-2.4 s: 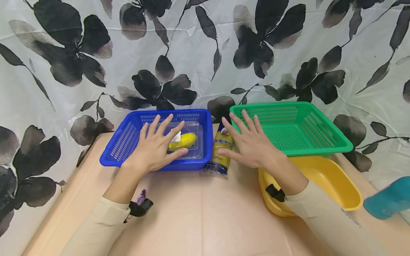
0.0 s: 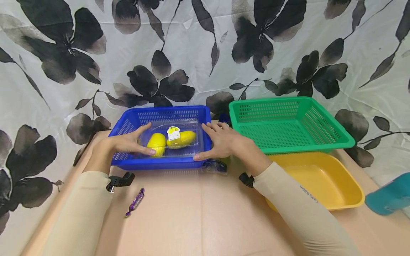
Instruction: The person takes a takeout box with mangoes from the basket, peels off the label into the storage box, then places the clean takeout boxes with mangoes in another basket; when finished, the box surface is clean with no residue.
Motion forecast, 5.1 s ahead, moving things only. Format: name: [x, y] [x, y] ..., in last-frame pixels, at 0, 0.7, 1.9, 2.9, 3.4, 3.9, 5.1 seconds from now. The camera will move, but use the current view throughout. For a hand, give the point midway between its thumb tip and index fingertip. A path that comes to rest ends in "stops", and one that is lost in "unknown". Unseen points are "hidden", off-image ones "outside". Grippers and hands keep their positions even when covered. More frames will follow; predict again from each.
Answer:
clear plastic takeout box with mangoes: [172, 138] [160, 137] [160, 132] [192, 168] [210, 190] [214, 203] [213, 193]
white and yellow sticker label: [174, 133] [166, 131] [167, 124] [197, 159] [212, 180] [214, 194] [217, 186]
left hand: [151, 137] [140, 132] [128, 132] [155, 165] [165, 188] [175, 206] [182, 196]
right hand: [197, 140] [194, 137] [223, 148] [241, 170] [259, 185] [257, 196] [243, 178]

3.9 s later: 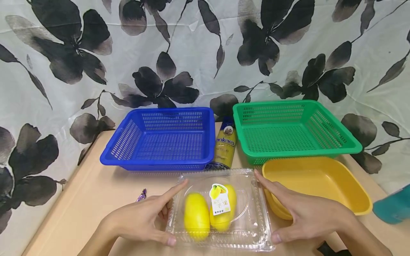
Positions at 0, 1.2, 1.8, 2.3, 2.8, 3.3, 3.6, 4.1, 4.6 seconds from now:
clear plastic takeout box with mangoes: [220, 209] [219, 199] stops
white and yellow sticker label: [220, 199] [222, 191] [223, 192] [222, 195] [219, 194] [219, 192] [220, 189] [221, 183] [232, 183]
left hand: [179, 210] [186, 201] [189, 199] [189, 195] stops
right hand: [263, 202] [249, 183] [225, 196] [220, 204] [224, 205] [223, 200] [224, 197] [227, 186] [238, 179]

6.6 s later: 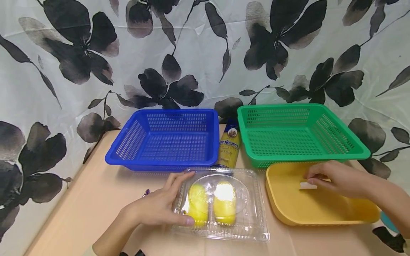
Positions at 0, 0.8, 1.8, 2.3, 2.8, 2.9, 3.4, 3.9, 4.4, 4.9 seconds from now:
clear plastic takeout box with mangoes: [221, 203] [221, 203] [220, 202] [221, 202] [221, 201] [220, 201] [220, 203] [226, 207] [238, 194] [263, 171]
white and yellow sticker label: [308, 185] [306, 196] stops
left hand: [192, 196] [192, 196] [192, 195] [192, 194] [192, 194] [192, 196] [188, 208] [189, 211] [200, 202] [224, 179]
right hand: [307, 185] [306, 197] [274, 187] [252, 192] [250, 200] [251, 202] [253, 206] [265, 210] [281, 201] [304, 184]

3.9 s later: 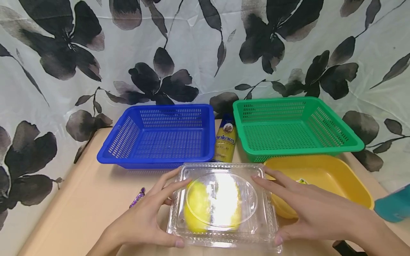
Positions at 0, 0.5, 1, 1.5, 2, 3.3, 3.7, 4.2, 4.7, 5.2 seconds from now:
clear plastic takeout box with mangoes: [223, 205] [235, 191] [259, 167] [277, 141] [284, 126] [281, 126] [280, 131] [278, 134] stops
left hand: [186, 210] [197, 200] [220, 177] [241, 154] [251, 132] [261, 126] [263, 133] [263, 135] [263, 133] [253, 133]
right hand: [262, 207] [278, 197] [301, 179] [317, 152] [319, 134] [306, 119] [301, 120] [298, 126] [295, 127] [293, 122]

